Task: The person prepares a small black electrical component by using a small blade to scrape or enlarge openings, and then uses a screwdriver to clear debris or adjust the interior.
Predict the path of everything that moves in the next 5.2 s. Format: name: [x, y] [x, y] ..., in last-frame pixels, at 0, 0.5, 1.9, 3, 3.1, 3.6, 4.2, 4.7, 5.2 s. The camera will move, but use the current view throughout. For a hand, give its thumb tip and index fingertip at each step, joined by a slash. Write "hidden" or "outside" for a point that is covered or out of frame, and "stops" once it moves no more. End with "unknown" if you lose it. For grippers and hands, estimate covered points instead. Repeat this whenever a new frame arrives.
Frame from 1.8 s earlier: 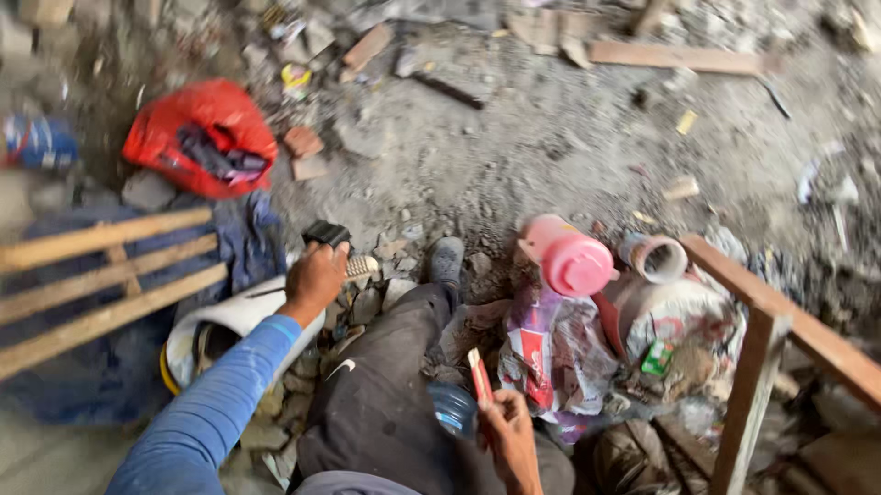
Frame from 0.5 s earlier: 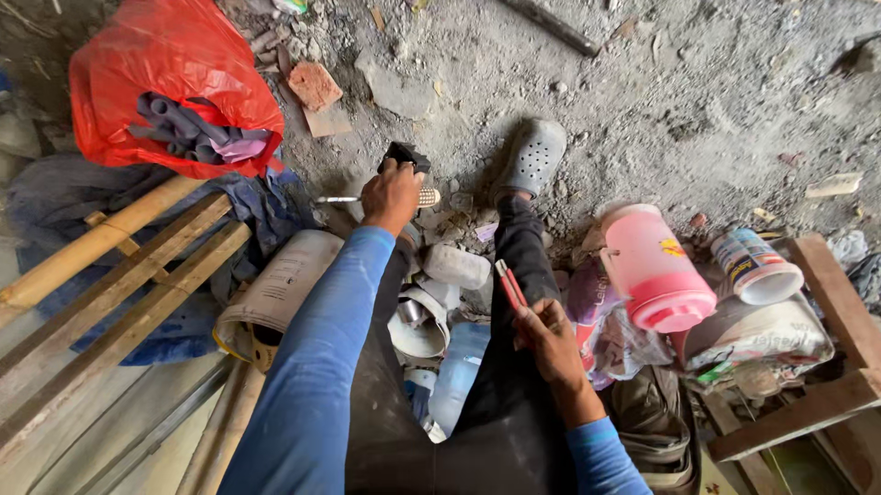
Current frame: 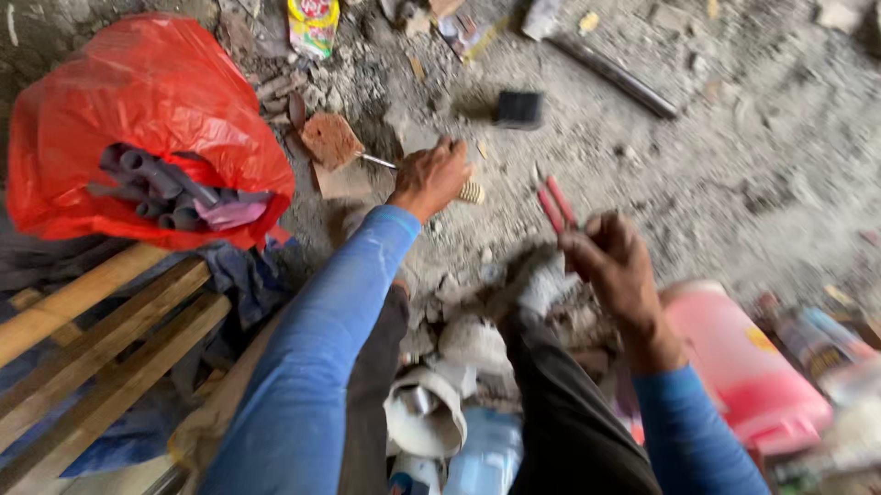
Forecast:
small black electrical box: [519, 109] [519, 109] [519, 109] [519, 109] [519, 109] [521, 124] [383, 185] [382, 161] [443, 195]
red utility knife: [557, 213] [430, 189] [403, 198] [469, 206] [508, 210] [590, 266] [545, 199] [604, 234] [482, 228]
screwdriver with stars-and-stripes handle: [434, 180] hidden [412, 254] [440, 227] [440, 227] [440, 227] [478, 215] [539, 269] [539, 269]
left hand: [469, 168]/[457, 150] [414, 187]/[433, 195] [387, 210]/[418, 211] [459, 236]/[465, 228] [493, 236]/[493, 240] [514, 160]/[503, 121] [341, 230]/[357, 193] [328, 180]/[368, 166] [390, 195]/[432, 199]
right hand: [569, 237]/[586, 236] [428, 212]/[439, 210] [408, 224]/[409, 206] [472, 200]/[467, 208] [507, 205]/[502, 206] [566, 253]/[566, 256] [525, 215]/[533, 205] [585, 246]/[593, 243] [462, 232]/[464, 206]

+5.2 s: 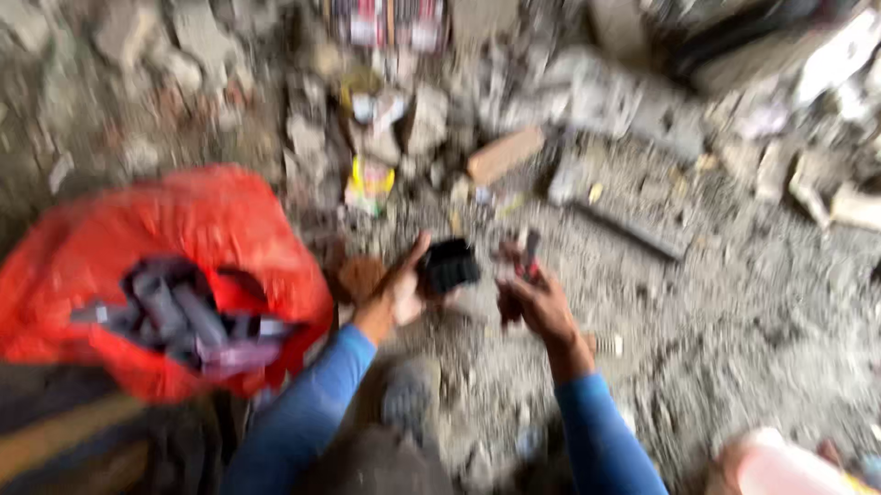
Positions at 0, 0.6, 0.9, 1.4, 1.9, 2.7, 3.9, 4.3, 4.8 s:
small black electrical box: [449, 265] [470, 263] [694, 365] hidden hidden [493, 324] [443, 259] [450, 281] [453, 276]
red utility knife: [520, 275] [506, 263] hidden hidden hidden [535, 337] [536, 323] [523, 323] [526, 317]
flat brown rectangular board: [485, 18] [485, 18] [485, 18] [490, 23] [494, 31] [473, 264] stops
left hand: [420, 232]/[458, 248] [428, 223]/[447, 245] [479, 59]/[443, 52] [478, 37]/[448, 36] [459, 93]/[448, 90] [484, 360]/[479, 294] [435, 289]/[423, 255] [452, 310]/[444, 257] [457, 307]/[458, 246]
right hand: [501, 276]/[497, 254] [489, 257]/[476, 242] [706, 353]/[732, 334] unknown

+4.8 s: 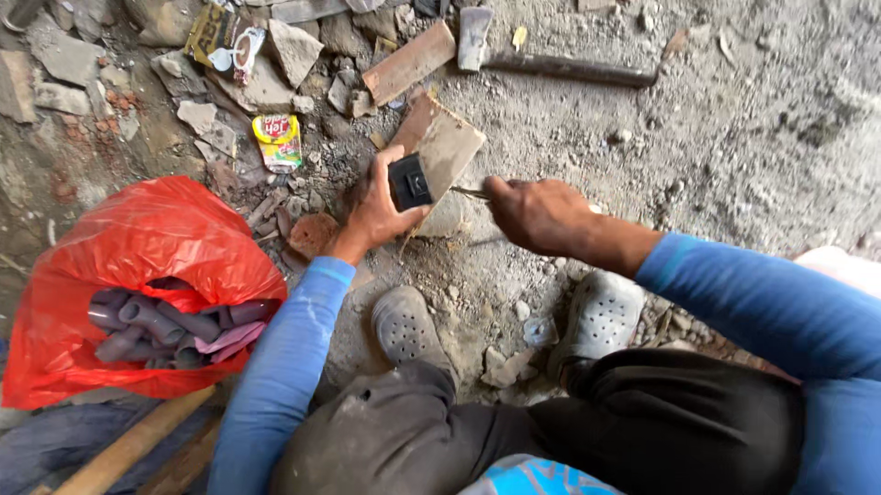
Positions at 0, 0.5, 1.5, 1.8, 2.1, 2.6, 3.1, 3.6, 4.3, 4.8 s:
small black electrical box: [409, 182] [428, 190] [428, 187] [438, 187] [437, 186] [422, 183] [439, 190] [444, 188] [426, 190] [431, 188]
red utility knife: [489, 197] [484, 183] hidden hidden [494, 181] [494, 183] [494, 186] [530, 183] [480, 184] [489, 182]
left hand: [426, 211]/[399, 149] [448, 220]/[421, 172] [451, 222]/[418, 156] [454, 228]/[424, 158] [452, 225]/[424, 163] [449, 217]/[412, 155] [457, 226]/[426, 164] [454, 223]/[427, 165] [451, 226]/[414, 174] [454, 226]/[418, 174]
right hand: [487, 205]/[501, 205] [457, 193]/[474, 184] [513, 192]/[525, 191] [470, 185]/[480, 181] [466, 180]/[480, 183] [530, 177]/[539, 174] [462, 190]/[478, 186] [497, 184]/[505, 178] [454, 187]/[473, 184] [455, 189]/[469, 187]

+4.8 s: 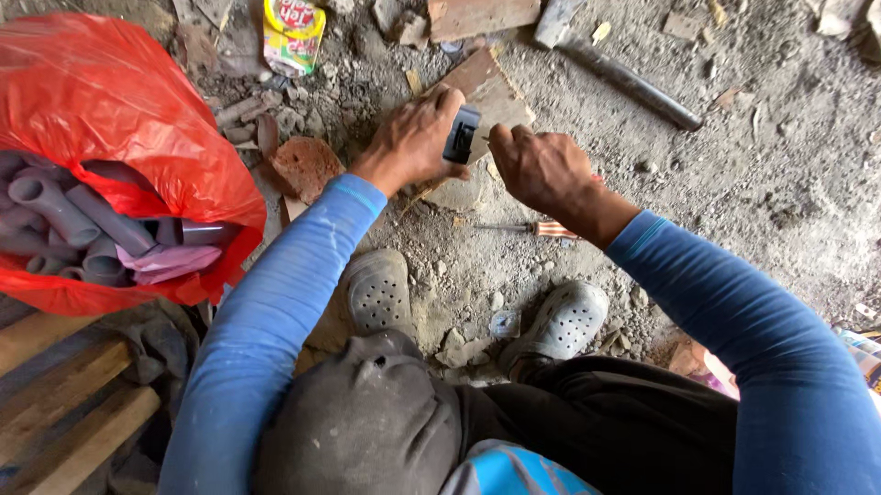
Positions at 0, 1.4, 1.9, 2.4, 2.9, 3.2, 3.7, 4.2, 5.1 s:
small black electrical box: [461, 135] [461, 145] [455, 158] [412, 169] [435, 136] [433, 132] [442, 134] [447, 139] [435, 143]
red utility knife: [534, 154] [519, 162] [540, 180] [586, 197] [509, 197] [470, 192] [471, 189] [477, 197] [464, 182]
left hand: [473, 185]/[450, 114] [469, 186]/[468, 106] [476, 205]/[458, 122] [448, 221]/[415, 124] [449, 170]/[431, 104] [450, 162]/[425, 97] [453, 158]/[433, 102] [457, 169]/[437, 106] [434, 100]/[437, 111]
right hand: [497, 149]/[509, 151] [504, 158]/[515, 166] [510, 171]/[512, 164] [567, 173]/[575, 191] [494, 174]/[499, 188] [458, 166]/[466, 170] [456, 162]/[466, 176] [462, 174]/[472, 187] [450, 173]/[461, 186]

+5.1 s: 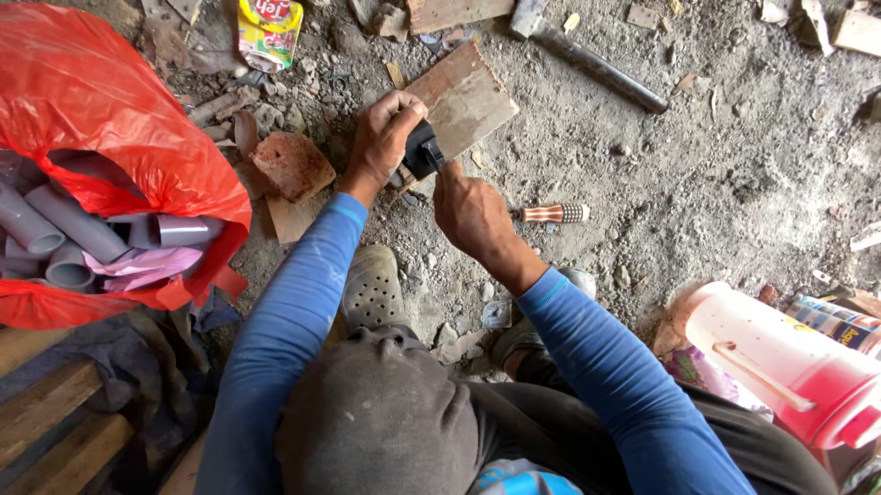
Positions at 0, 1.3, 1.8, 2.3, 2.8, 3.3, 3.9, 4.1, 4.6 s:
red utility knife: [452, 186] [454, 181] [467, 208] [452, 187] [447, 186] [450, 192] [449, 188] stops
left hand: [418, 106]/[420, 117] [451, 132]/[436, 128] [445, 122]/[438, 124] [427, 105]/[421, 116] [430, 113]/[429, 125] [433, 107]/[417, 120] [444, 133]/[429, 137] [442, 126]/[428, 130] [438, 127]/[424, 132]
right hand: [437, 178]/[448, 190] [454, 189]/[459, 194] [449, 197]/[462, 203] [449, 188]/[459, 188] [442, 191]/[454, 190] [449, 196]/[455, 190] [445, 199]/[461, 204] [454, 198]/[467, 197] [445, 187]/[458, 186]

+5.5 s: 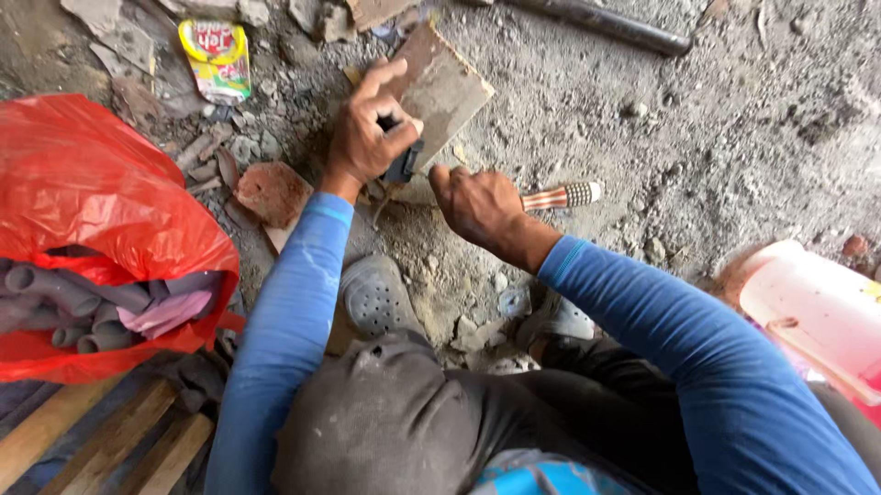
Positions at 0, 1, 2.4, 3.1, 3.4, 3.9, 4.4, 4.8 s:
small black electrical box: [401, 154] [366, 157] [346, 185] [362, 150] [367, 155] [372, 151] [374, 171] [385, 173]
red utility knife: [439, 180] [432, 140] [417, 195] [415, 183] [414, 192] [411, 178] [421, 183] [430, 188]
left hand: [415, 121]/[401, 129] [326, 139]/[354, 150] [315, 184]/[364, 162] [365, 160]/[365, 176] [375, 170]/[372, 183] [387, 176]/[381, 188] [398, 180]/[335, 129] [375, 148]/[359, 129]
right hand: [444, 188]/[452, 184] [402, 188]/[407, 141] [383, 210]/[379, 150] [413, 187]/[428, 193] [409, 191]/[422, 189] [419, 188]/[424, 179] [430, 187]/[428, 171] [429, 191]/[439, 182]

